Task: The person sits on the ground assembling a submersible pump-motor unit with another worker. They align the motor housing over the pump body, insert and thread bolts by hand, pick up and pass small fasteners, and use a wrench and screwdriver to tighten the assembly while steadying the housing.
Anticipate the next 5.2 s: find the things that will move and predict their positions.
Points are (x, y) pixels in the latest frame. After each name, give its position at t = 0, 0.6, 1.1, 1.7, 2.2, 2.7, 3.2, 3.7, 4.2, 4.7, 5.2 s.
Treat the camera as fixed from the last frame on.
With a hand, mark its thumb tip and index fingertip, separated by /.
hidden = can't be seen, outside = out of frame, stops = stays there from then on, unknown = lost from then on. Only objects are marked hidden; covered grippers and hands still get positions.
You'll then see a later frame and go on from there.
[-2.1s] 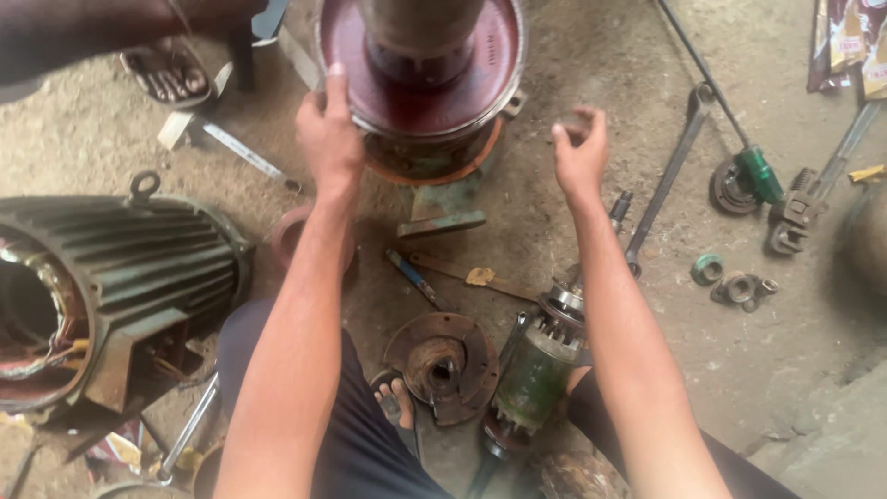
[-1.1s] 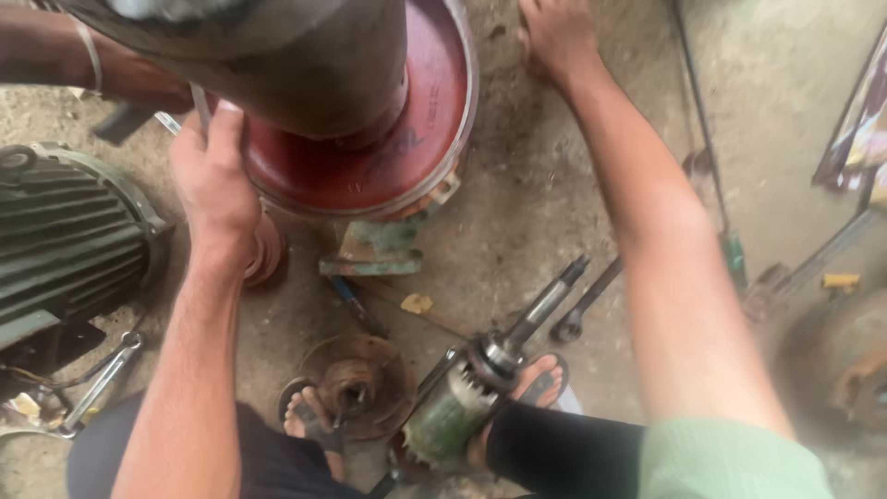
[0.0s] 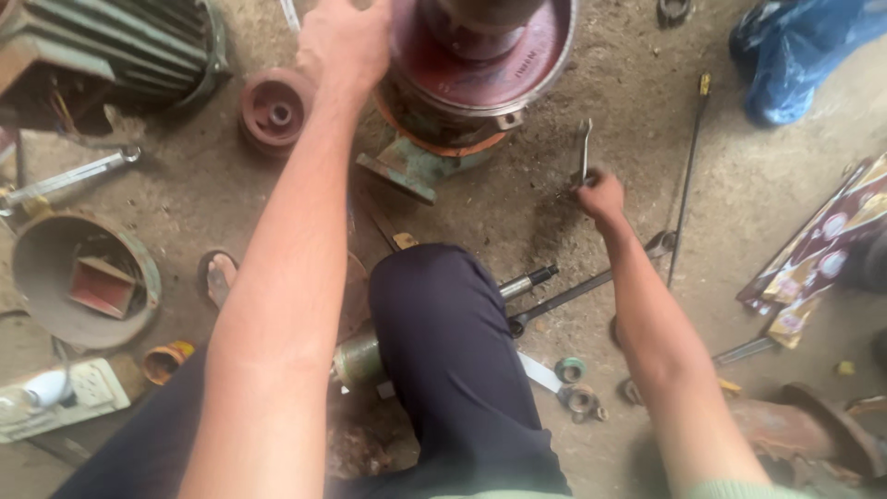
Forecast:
small silver open-ended wrench: (585, 155) (553, 156) (550, 194) (558, 142) (552, 115) (547, 110) (545, 109) (543, 111) (520, 144) (545, 158) (557, 104)
left hand: outside/(350, 21) outside/(378, 20) (321, 200)/(289, 198) (458, 178)/(446, 99) (460, 172)/(444, 87) (464, 167)/(447, 89) (455, 173)/(448, 91) (456, 168)/(444, 88) (467, 166)/(451, 96) (481, 151)/(450, 92) (465, 167)/(450, 85)
right hand: (566, 181)/(572, 165) (569, 176)/(573, 165) (540, 212)/(562, 192) (572, 158)/(564, 146) (552, 132)/(562, 88) (560, 101)/(553, 88) (546, 104)/(543, 81) (543, 110)/(539, 78) (522, 161)/(517, 166) (558, 154)/(561, 165) (566, 93)/(584, 102)

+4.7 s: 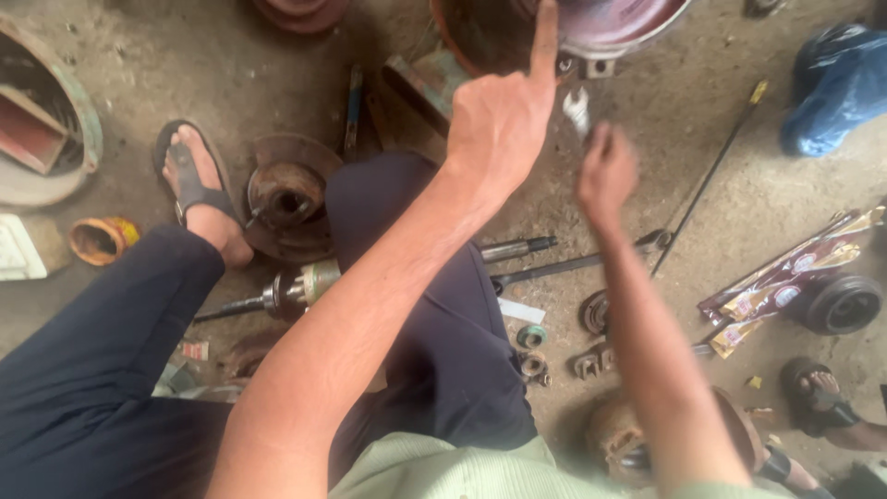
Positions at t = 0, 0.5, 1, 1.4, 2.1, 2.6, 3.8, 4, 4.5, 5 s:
small silver open-ended wrench: (582, 122) (612, 65) (597, 62) (595, 63) (598, 88) hidden (604, 90) (602, 93) (608, 94) (612, 97)
small metal bolt: hidden hidden hidden hidden hidden hidden hidden outside (325, 12) outside
left hand: (538, 96)/(528, 12) (513, 108)/(535, 3) (510, 115)/(538, 2) (511, 108)/(535, 5) (526, 109)/(542, 6) (572, 81)/outside (445, 11)/outside outside (328, 7)/outside outside
right hand: (598, 122)/(594, 135) (627, 56)/(640, 73) (627, 34)/(624, 21) (612, 38)/(614, 14) (589, 87)/(603, 93) (591, 80)/(606, 85) (588, 91)/(612, 102) (590, 94)/(611, 106) (596, 98)/(614, 103) (601, 101)/(615, 113)

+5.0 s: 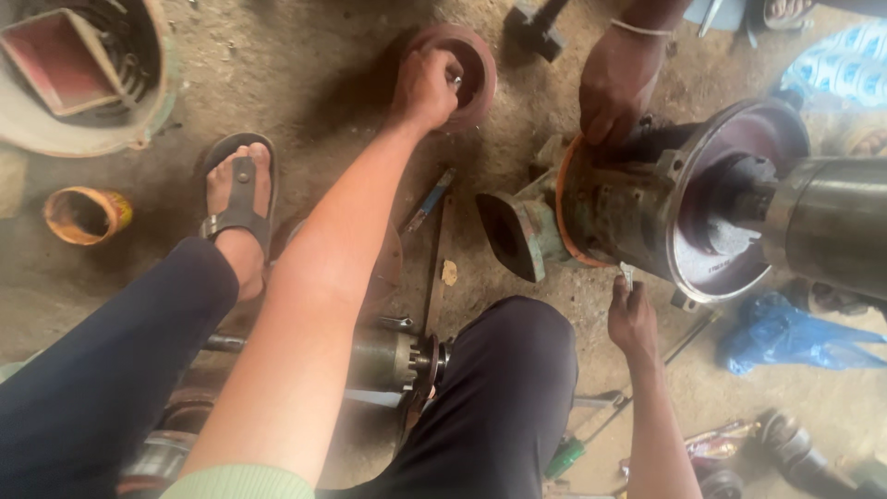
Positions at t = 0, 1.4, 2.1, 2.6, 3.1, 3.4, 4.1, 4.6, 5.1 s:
small silver open-ended wrench: (628, 279) (622, 284) (616, 277) (610, 265) (609, 267) (601, 265) (590, 266) (599, 276) (623, 286)
left hand: (459, 72)/(466, 66) (460, 68)/(467, 58) (472, 61)/(482, 37) (640, 128)/(629, 92) (655, 161)/(631, 136) (655, 151)/(645, 125) (652, 151)/(629, 137) (680, 160)/(661, 122) (659, 162)/(622, 144)
right hand: (622, 279)/(623, 289) (618, 278)/(635, 265) (608, 273)/(626, 266) (605, 263)/(609, 267) (636, 285)/(614, 279) (610, 273)/(593, 270) (587, 277)/(562, 273) (608, 278)/(575, 276) (639, 288)/(627, 300)

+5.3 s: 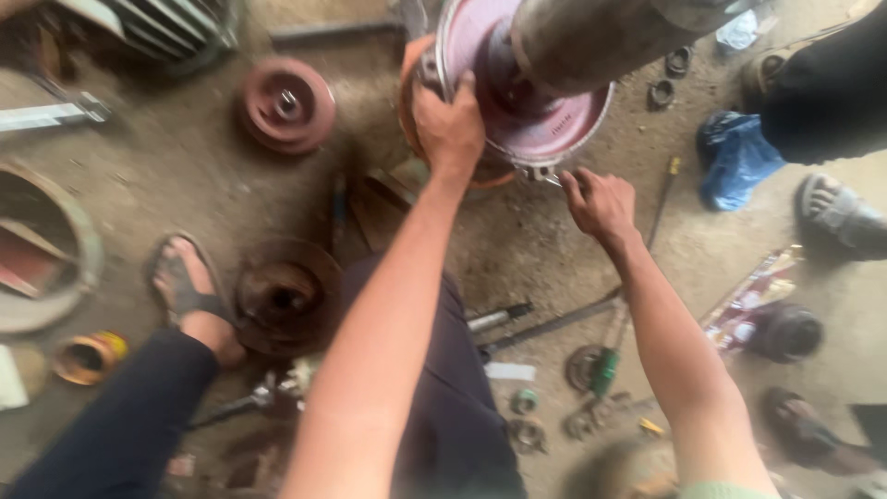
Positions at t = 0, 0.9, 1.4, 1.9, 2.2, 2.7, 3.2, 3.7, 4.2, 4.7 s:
small silver open-ended wrench: (553, 179) (541, 175) (528, 191) (527, 196) (528, 203) (554, 237) (546, 225) (538, 222) (530, 221) (530, 219)
right hand: (563, 175)/(573, 184) (543, 181)/(557, 195) (519, 191)/(518, 211) (513, 196)/(520, 216) (515, 206)/(521, 223) (547, 256)/(554, 219) (536, 229)/(538, 196) (533, 223)/(547, 199) (529, 225)/(537, 208) (521, 223)/(536, 206)

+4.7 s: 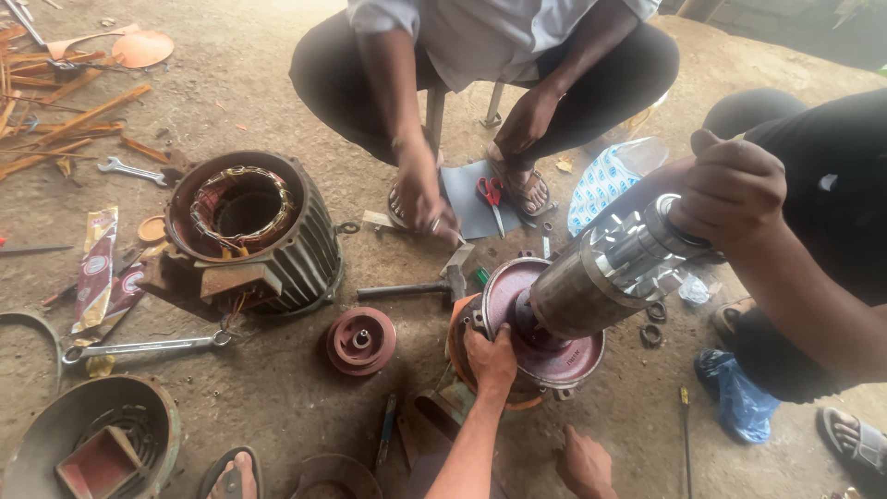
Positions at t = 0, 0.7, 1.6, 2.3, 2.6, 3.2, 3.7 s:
left hand: (505, 320)/(471, 313) (510, 320)/(477, 312) (511, 318)/(486, 308) (409, 387)/(414, 391) (418, 386)/(418, 389) (427, 389)/(424, 388) (428, 392)/(423, 388)

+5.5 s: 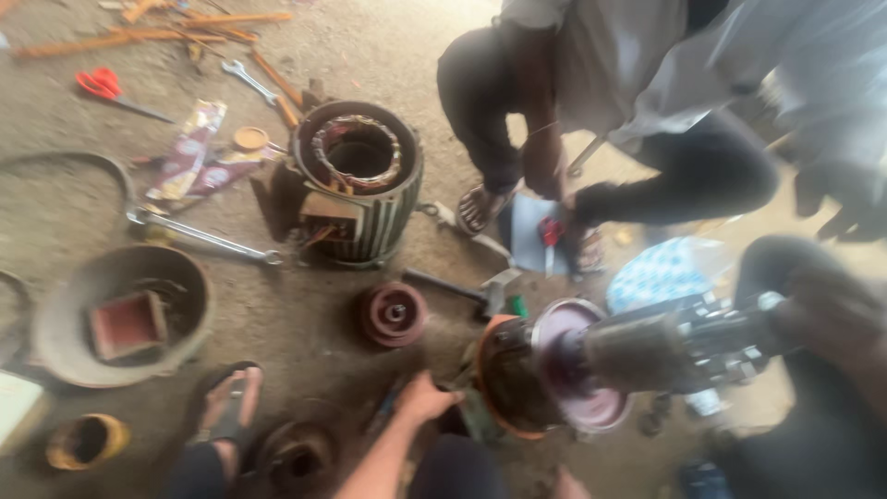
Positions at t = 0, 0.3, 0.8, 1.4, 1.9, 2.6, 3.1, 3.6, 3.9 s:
small silver open-ended wrench: hidden hidden (545, 481) (541, 490) (540, 491) (533, 486) outside (557, 492) (555, 457)
left hand: (461, 397)/(427, 380) (461, 394)/(437, 374) (465, 392)/(439, 363) (463, 395)/(436, 364) (460, 395)/(438, 364) (438, 376)/(416, 357) (552, 335)/(521, 307) (548, 344)/(527, 309) (550, 345)/(526, 315)
right hand: (548, 453)/(560, 440) (532, 467)/(549, 450) (537, 473)/(553, 465) (537, 479)/(553, 470) (536, 480)/(552, 471) (526, 482)/(540, 471) outside/(551, 491) (554, 498)/(558, 483) (567, 458)/(564, 463)

